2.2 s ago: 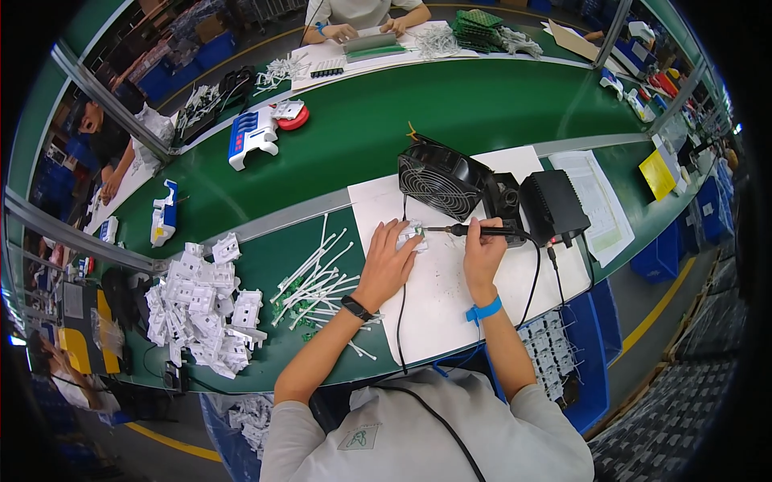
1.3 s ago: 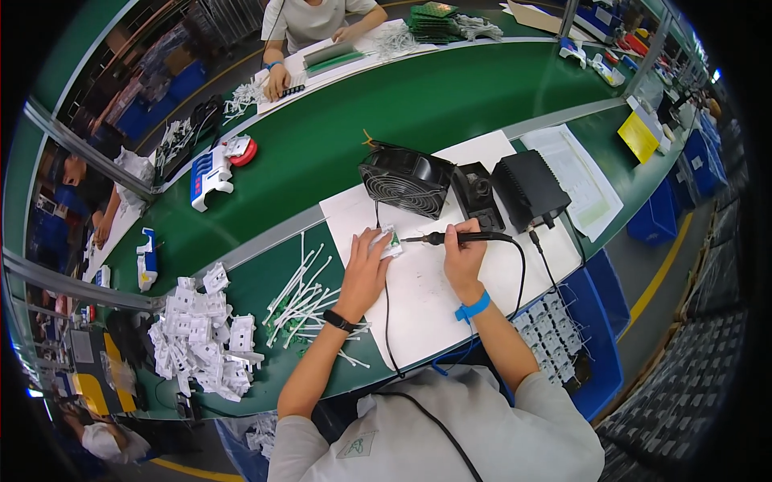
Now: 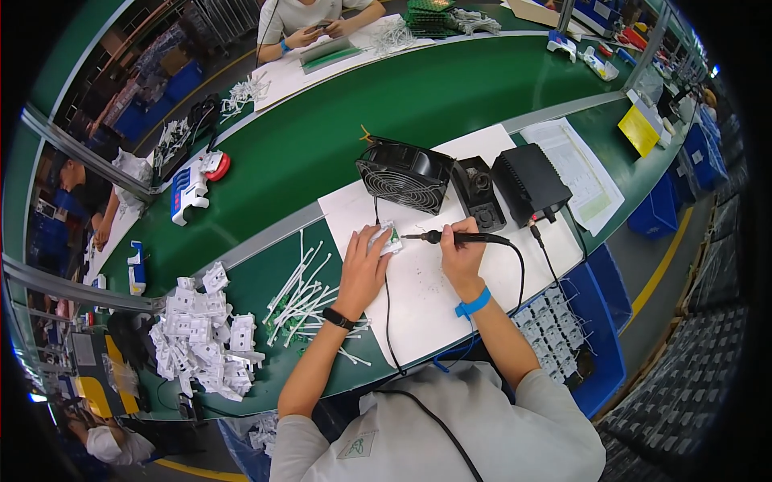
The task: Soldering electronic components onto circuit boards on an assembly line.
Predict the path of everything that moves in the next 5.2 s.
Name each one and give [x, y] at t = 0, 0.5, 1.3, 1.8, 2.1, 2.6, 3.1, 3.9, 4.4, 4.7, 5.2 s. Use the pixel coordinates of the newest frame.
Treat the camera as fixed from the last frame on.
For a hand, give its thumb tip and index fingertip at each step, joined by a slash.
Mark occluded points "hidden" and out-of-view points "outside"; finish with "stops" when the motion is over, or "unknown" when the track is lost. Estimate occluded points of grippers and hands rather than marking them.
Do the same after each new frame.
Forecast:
black soldering iron: [450, 237] [456, 235] [445, 242] [444, 240] [442, 239] [441, 242] [457, 239] [451, 243] [454, 242] [497, 240] [494, 192]
white plastic housing with wired circuit board: [387, 240] [403, 252] [390, 262] [380, 258] [380, 257] [376, 258] [372, 257] [370, 255] [367, 256] [366, 257] [366, 266]
left hand: [387, 255]/[388, 230] [404, 240]/[393, 219] [402, 258]/[395, 239] stops
right hand: [440, 225]/[448, 232] [443, 223]/[449, 224] [428, 233]/[433, 231] [429, 230]/[436, 229] [425, 231]/[433, 229] [422, 234]/[435, 233] [442, 228]/[451, 230] [444, 227]/[452, 234] [448, 224]/[454, 234] [499, 218]/[498, 231] [485, 180]/[488, 181]

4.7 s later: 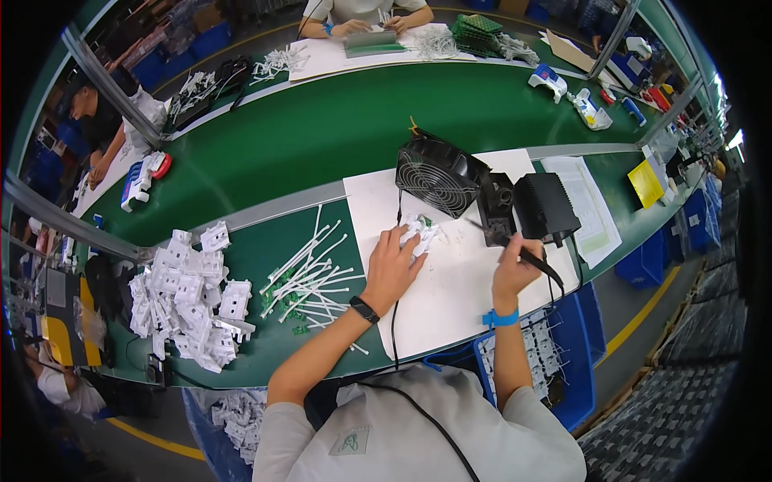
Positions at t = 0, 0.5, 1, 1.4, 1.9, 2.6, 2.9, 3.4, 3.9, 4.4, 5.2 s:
black soldering iron: [516, 249] [517, 206] [512, 196] stops
white plastic housing with wired circuit board: [419, 234] [421, 241] [425, 264] [252, 243] [146, 252] stops
white plastic housing: [215, 237] [215, 237] [215, 237] [215, 237] [220, 234] [227, 229] [243, 214] [291, 225] [296, 229] [303, 205] [410, 238]
small green circuit board with white cable: hidden hidden hidden hidden hidden [304, 228] [303, 202] [313, 215] [313, 223] [321, 200] [413, 225]
left hand: [421, 255]/[416, 235] [421, 255]/[416, 236] [418, 252]/[415, 233] [327, 171]/[300, 141] [244, 219]/[218, 214] [239, 218]/[219, 210] [255, 198]/[238, 206] [302, 215]/[289, 205] [305, 228]/[293, 210] [317, 197]/[301, 197] [409, 233]/[401, 221]
right hand: [516, 232]/[513, 244] [507, 195]/[508, 197] [498, 194]/[506, 191] [438, 268]/[437, 267] [323, 303]/[320, 295] [303, 234]/[307, 229] [304, 210]/[306, 209] [317, 218]/[319, 221] [318, 223]/[320, 224] [340, 211]/[333, 208] [473, 235]/[478, 236]

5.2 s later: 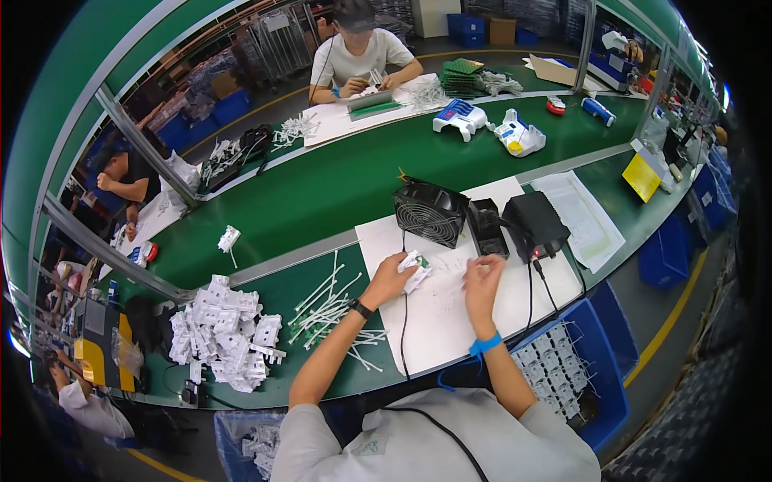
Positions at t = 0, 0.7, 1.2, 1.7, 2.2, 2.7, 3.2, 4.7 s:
black soldering iron: [504, 224] [508, 227] [490, 274] [474, 271] [472, 266] [474, 257] [477, 261] [480, 269]
left hand: [416, 267]/[410, 258] [420, 257]/[414, 241] [420, 274]/[414, 248] [414, 286]/[426, 267] stops
right hand: [470, 261]/[475, 261] [501, 223]/[502, 219] [478, 267]/[484, 265] [464, 269]/[469, 267] [462, 265]/[467, 265] [472, 254]/[474, 259] [474, 257]/[475, 262] [474, 263]/[477, 269]

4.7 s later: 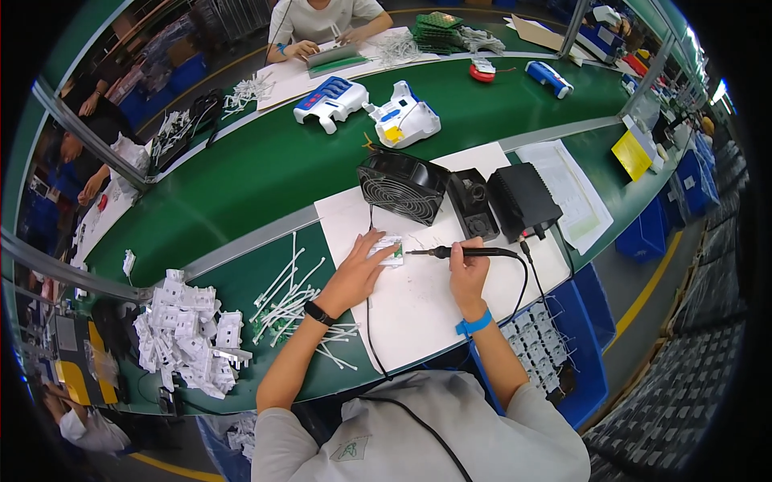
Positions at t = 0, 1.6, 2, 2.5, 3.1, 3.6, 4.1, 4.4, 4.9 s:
black soldering iron: [461, 252] [467, 251] [455, 257] [447, 252] [446, 252] [458, 256] [458, 259] [456, 258] [522, 242]
white plastic housing: [387, 251] [406, 254] [400, 252] [396, 251] hidden hidden hidden [396, 250] hidden
small green circuit board with white cable: [398, 251] [412, 241] [406, 239] [402, 238] hidden hidden hidden [402, 237] hidden
left hand: [380, 267]/[397, 246] [405, 268]/[400, 243] stops
right hand: [452, 243]/[455, 248] [459, 244]/[463, 243] [443, 247]/[449, 250] [434, 246]/[440, 247] [434, 245]/[440, 248] [451, 244]/[457, 251] [447, 246]/[454, 255] [448, 244]/[454, 254] [519, 222]/[519, 231]

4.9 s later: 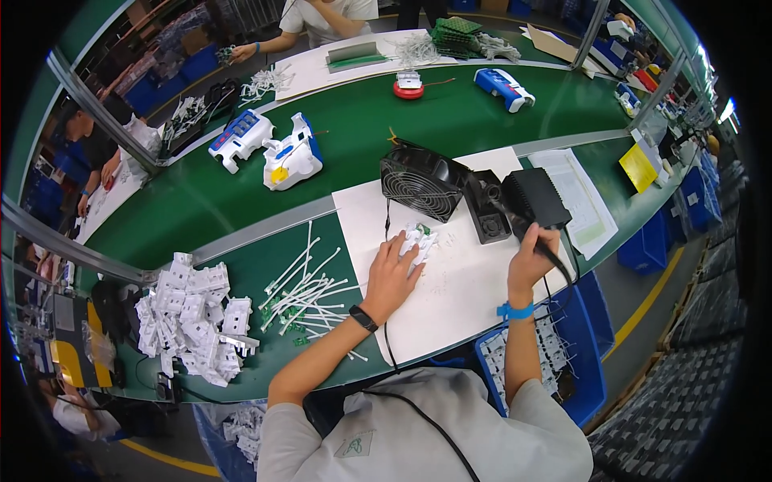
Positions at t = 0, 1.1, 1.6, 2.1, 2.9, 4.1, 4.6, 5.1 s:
black soldering iron: [534, 242] [505, 202] stops
white plastic housing: hidden [344, 191] [173, 216] stops
small green circuit board with white cable: hidden [349, 183] [178, 211] stops
white plastic housing: [236, 316] [236, 316] [236, 316] [238, 316] [247, 285] [293, 321] [311, 311] [359, 289]
small green circuit board with white cable: hidden hidden hidden hidden [307, 205] [330, 290] [340, 290] [374, 285]
right hand: [532, 223]/[530, 232] [474, 268]/[478, 269] [419, 297]/[420, 296] [277, 297]/[274, 291] [310, 213]/[318, 209] [335, 294]/[337, 301] [348, 278]/[337, 273] [380, 285]/[377, 278]

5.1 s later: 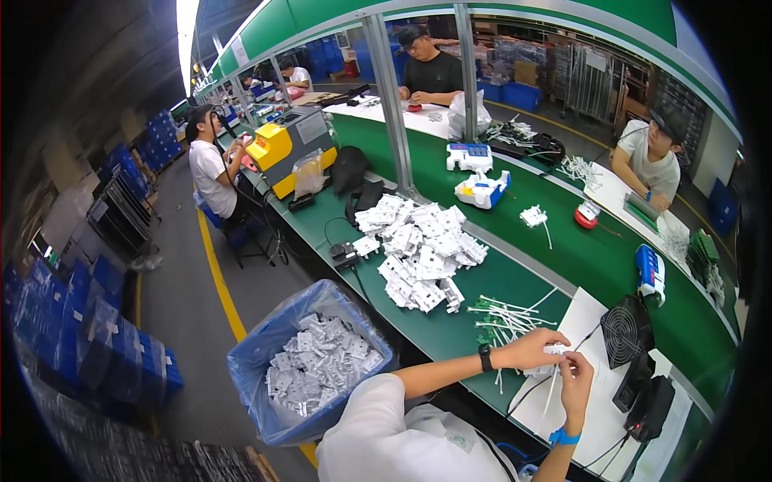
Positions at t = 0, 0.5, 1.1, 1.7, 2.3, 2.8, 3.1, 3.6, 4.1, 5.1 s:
black soldering iron: [643, 388] [643, 388] [641, 390] [628, 427] [604, 398] stops
white plastic housing: [556, 351] [583, 327] [578, 363] stops
small green circuit board with white cable: [560, 358] [589, 332] [587, 360] [590, 360] [586, 362] stops
left hand: [560, 361]/[567, 343] [586, 329]/[594, 316] [586, 360]/[588, 344] [587, 361]/[596, 340] [569, 368]/[583, 361] stops
right hand: [560, 362]/[562, 357] [582, 360]/[585, 351] [630, 393]/[636, 396] [629, 420]/[627, 423] [600, 393]/[602, 394] [598, 389]/[599, 392] [601, 389]/[600, 392] [603, 394]/[602, 399] [598, 393]/[598, 397] [600, 389]/[599, 392]

